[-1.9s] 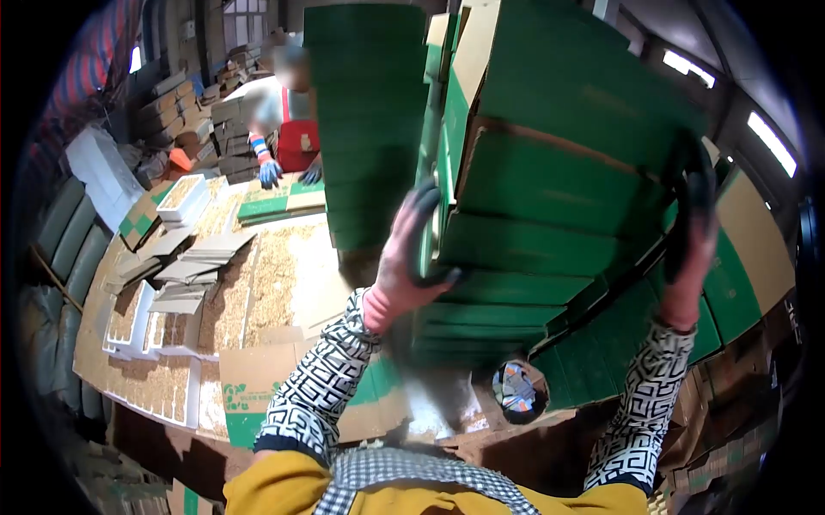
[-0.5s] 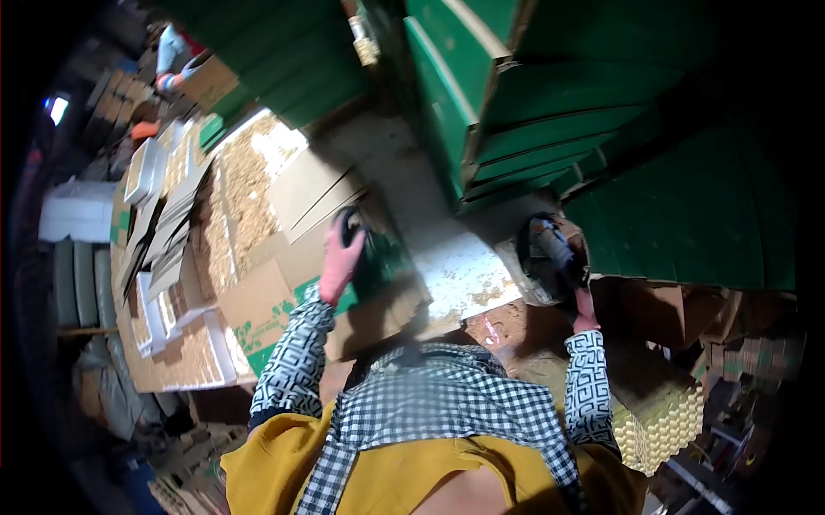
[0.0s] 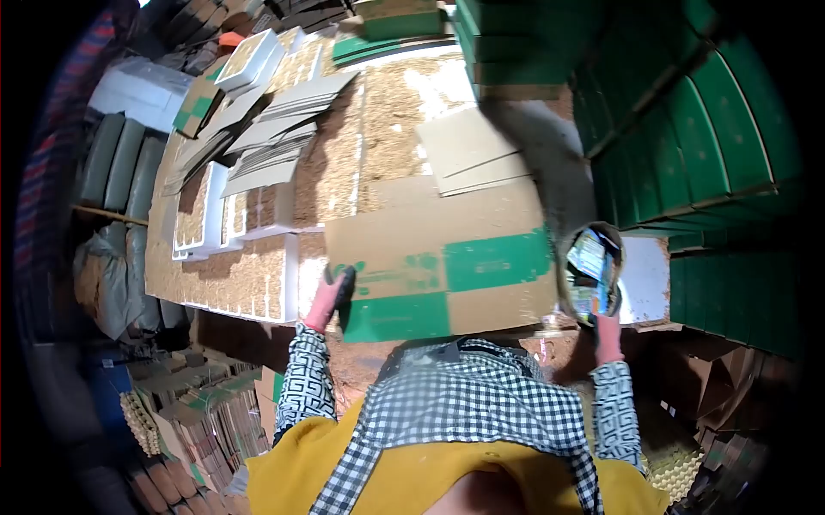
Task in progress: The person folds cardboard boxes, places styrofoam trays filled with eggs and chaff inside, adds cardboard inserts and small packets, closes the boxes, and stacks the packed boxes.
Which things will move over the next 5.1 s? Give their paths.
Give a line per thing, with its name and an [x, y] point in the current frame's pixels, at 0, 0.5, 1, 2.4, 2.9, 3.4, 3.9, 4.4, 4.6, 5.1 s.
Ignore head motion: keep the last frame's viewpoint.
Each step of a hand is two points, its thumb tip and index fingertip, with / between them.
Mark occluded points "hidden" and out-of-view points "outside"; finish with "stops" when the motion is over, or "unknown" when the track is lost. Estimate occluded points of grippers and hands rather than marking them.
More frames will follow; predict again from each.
round basket of packets: [590, 270] [612, 282] [605, 284] hidden [512, 273] stops
stack of flattened green-and-brown boxes: [438, 268] [430, 274] [438, 291] [370, 310] [295, 317] [267, 307] stops
green-and-brown cardboard box: [438, 268] [452, 273] [452, 292] [391, 314] [358, 312] [367, 308] [340, 282] [377, 283] [352, 300] [410, 272]
bunch of plain cardboard sheets: [470, 152] [470, 152] [470, 152] [468, 162] [379, 97] [269, 225] stops
left hand: [344, 271]/[338, 264] [351, 259]/[381, 266] [358, 315]/[364, 303] [306, 309]/[273, 302] [286, 305]/[263, 283] [282, 300]/[262, 278] [194, 280]/[199, 264] [329, 401]/[331, 362] [272, 310]/[256, 278] [298, 291]/[284, 257]
right hand: [594, 299]/[614, 285] [597, 328]/[600, 319] [595, 332]/[595, 323] [494, 160]/[532, 162] [368, 123]/[386, 101] [408, 258]/[451, 240] [450, 217]/[451, 212] [369, 264]/[359, 202] [414, 354]/[380, 309] [463, 254]/[456, 244]

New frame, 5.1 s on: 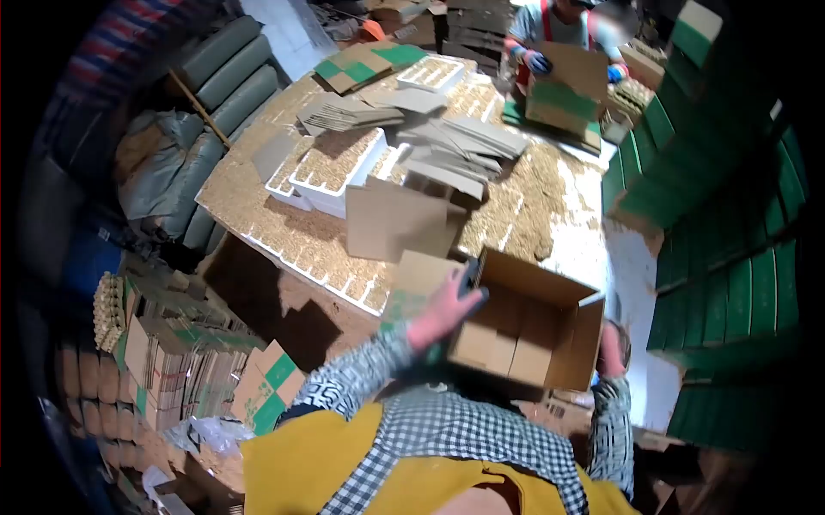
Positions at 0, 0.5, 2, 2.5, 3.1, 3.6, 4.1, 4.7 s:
green-and-brown cardboard box: [526, 324] [532, 341] [487, 315] [506, 318] [506, 318] [506, 318] [506, 318] [495, 318]
plain cardboard sheet: hidden hidden [400, 215] [414, 210] [497, 162] [478, 166] [502, 302] [641, 387]
white foam tray of chaff: [335, 161] [338, 160] [565, 331] [504, 322] [506, 321] [506, 321] hidden hidden
small colorful packet: hidden hidden hidden hidden [613, 349] [656, 348] hidden hidden
left hand: [483, 298]/[467, 262] [325, 171]/[333, 177] [481, 287]/[478, 253] [377, 191]/[380, 159] [384, 188]/[377, 163] [378, 249]/[372, 227] [482, 353]/[490, 342] [448, 310]/[440, 291]
right hand: [589, 326]/[583, 316] [574, 307]/[592, 281] [632, 345]/[619, 338] [565, 329]/[585, 303] [605, 356]/[616, 347] [644, 353]/[645, 349] [527, 342]/[529, 318] [536, 339]/[565, 320]

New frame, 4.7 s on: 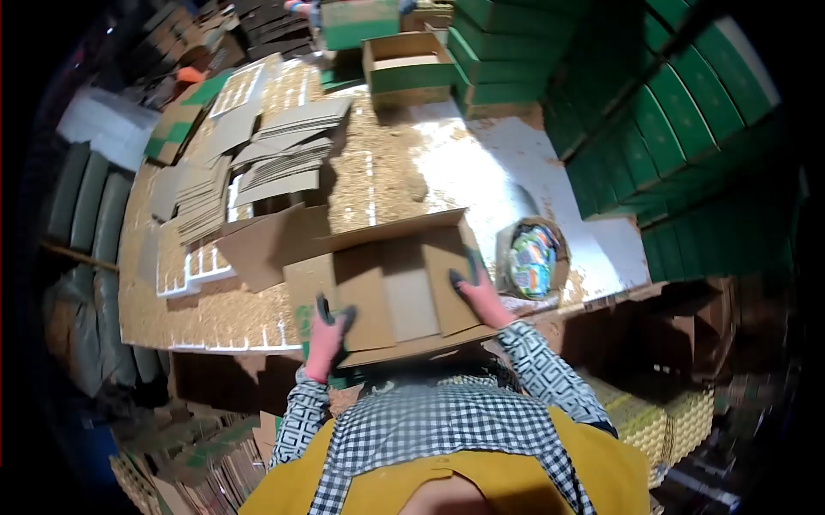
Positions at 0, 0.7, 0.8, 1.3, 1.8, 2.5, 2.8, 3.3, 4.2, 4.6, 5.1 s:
green-and-brown cardboard box: [400, 290] [588, 261] [590, 262] [603, 256] stops
green-and-brown cardboard box: hidden [404, 297] [401, 299] [372, 302] [312, 325] [393, 323] [414, 309] [387, 294] [402, 330] [374, 300] [380, 293]
plain cardboard sheet: hidden hidden hidden [264, 251] [264, 251] [264, 251] [264, 251] [264, 251] [264, 251] [264, 251] [271, 219]
white foam tray of chaff: [258, 318] [258, 318] [258, 318] [258, 318] [258, 318] [258, 318] [258, 318] [258, 318] [346, 225] [457, 280] [373, 299]
left hand: [347, 313]/[333, 298] [351, 282]/[340, 274] [329, 284]/[305, 281] [279, 283]/[281, 286] [204, 279]/[219, 264] [340, 377]/[324, 345] [355, 306]/[331, 293] [256, 333]/[253, 355] [264, 285]/[277, 260] [331, 274]/[317, 254] [232, 228]/[223, 211]
right hand: [449, 288]/[469, 250] [621, 269]/[623, 259] [625, 262]/[625, 254] [429, 252]/[458, 231] [452, 250]/[460, 224] [496, 308]/[461, 290] [468, 203]/[458, 190] [442, 238]/[435, 192] [505, 168]/[463, 151] [533, 282]/[544, 233] [431, 297]/[451, 254]

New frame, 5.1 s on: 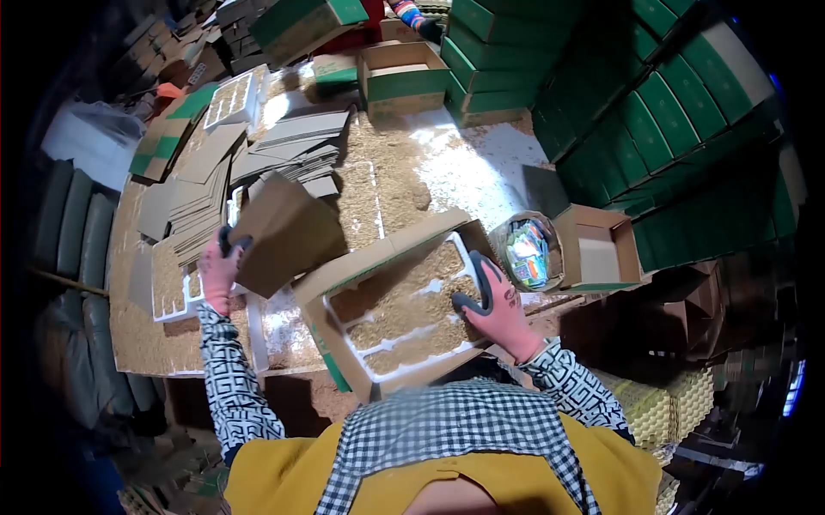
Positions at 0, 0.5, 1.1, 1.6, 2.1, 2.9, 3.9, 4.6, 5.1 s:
green-and-brown cardboard box: [397, 306] [397, 306] [397, 306] [400, 296] [573, 280] [607, 244] [614, 242] stops
green-and-brown cardboard box: hidden hidden hidden hidden [390, 298] [390, 298] [359, 293] [417, 307] [391, 288]
plain cardboard sheet: [284, 234] [334, 165] [382, 297] [623, 251] stops
white foam tray of chaff: [406, 309] [420, 299] hidden hidden hidden hidden hidden hidden hidden
left hand: [241, 245]/[229, 227] [277, 197]/[275, 172] [436, 342]/[431, 329] [401, 353]/[379, 312] [497, 302]/[488, 272] [563, 302]/[568, 290] [238, 270]/[240, 260] [346, 328]/[324, 304] [296, 267]/[295, 251]
right hand: [462, 302]/[478, 259] [544, 235]/[548, 218] [460, 294]/[437, 274] [447, 289]/[441, 250] [625, 296]/[628, 272] [649, 242]/[648, 242] [494, 196]/[491, 182] [502, 329]/[481, 318] [452, 241]/[441, 238]

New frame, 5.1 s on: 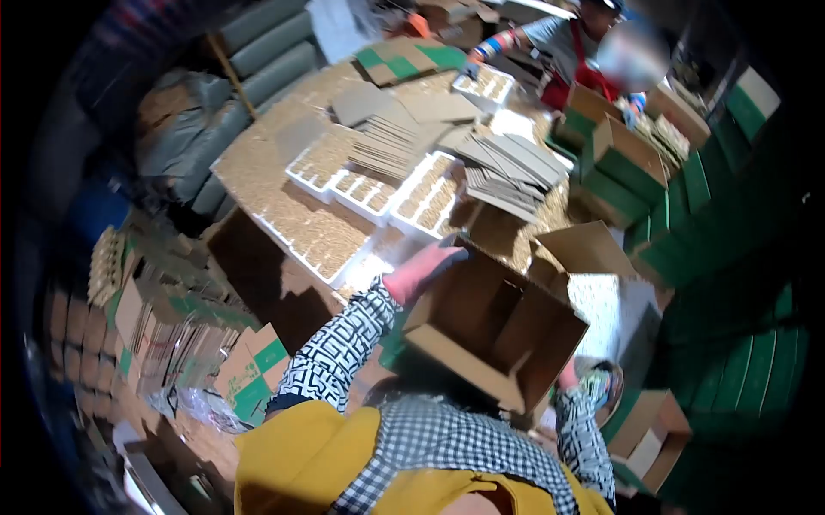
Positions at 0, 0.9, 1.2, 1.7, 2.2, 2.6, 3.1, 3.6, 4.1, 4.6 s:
green-and-brown cardboard box: [494, 328] [518, 320] [515, 324] [520, 325] [520, 325] [474, 373] [484, 321] stops
plain cardboard sheet: [586, 251] [586, 251] [586, 251] [586, 251] [586, 251] [586, 251] [586, 251] [586, 251] [627, 318] [625, 184]
white foam tray of chaff: [432, 196] [432, 196] [440, 198] [433, 192] [559, 290] [546, 322] [503, 307] stops
small colorful packet: hidden hidden hidden hidden hidden hidden hidden hidden [608, 386] [609, 345]
left hand: [462, 253]/[467, 242] [497, 244]/[487, 244] [413, 223]/[414, 220] [396, 202]/[411, 193] [492, 256]/[498, 242] [476, 272]/[479, 260] [458, 255]/[464, 231] [609, 284]/[618, 262] [593, 285]/[594, 275] [560, 217]/[576, 200]
right hand: [556, 336]/[551, 328] [562, 335]/[587, 314] [555, 342]/[586, 317] [544, 344]/[570, 313] [610, 346]/[612, 325] [593, 379]/[616, 352] [550, 345]/[572, 326] [595, 406]/[616, 399] [616, 385]/[628, 371] [626, 358]/[634, 347]

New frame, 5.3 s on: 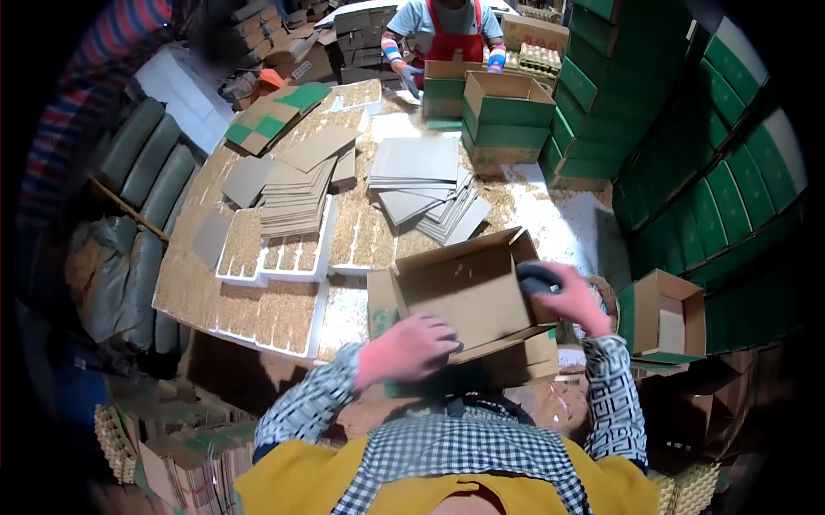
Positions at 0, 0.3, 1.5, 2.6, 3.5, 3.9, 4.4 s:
green-and-brown cardboard box: [464, 296] [460, 306] [655, 312] [682, 312] stops
green-and-brown cardboard box: hidden hidden [524, 316] [476, 299] [492, 316] [477, 319] [476, 305]
left hand: [438, 357]/[448, 340] [436, 331]/[410, 295] [620, 357]/[629, 334] [383, 301]/[390, 278] [446, 326]/[422, 291] [398, 290]/[382, 268] [366, 278]/[364, 285]
right hand: [538, 292]/[532, 267] [518, 284]/[525, 258] [710, 333]/[715, 339] [562, 259]/[583, 233] [554, 304]/[544, 284] [538, 317]/[538, 301] [508, 290]/[521, 250]

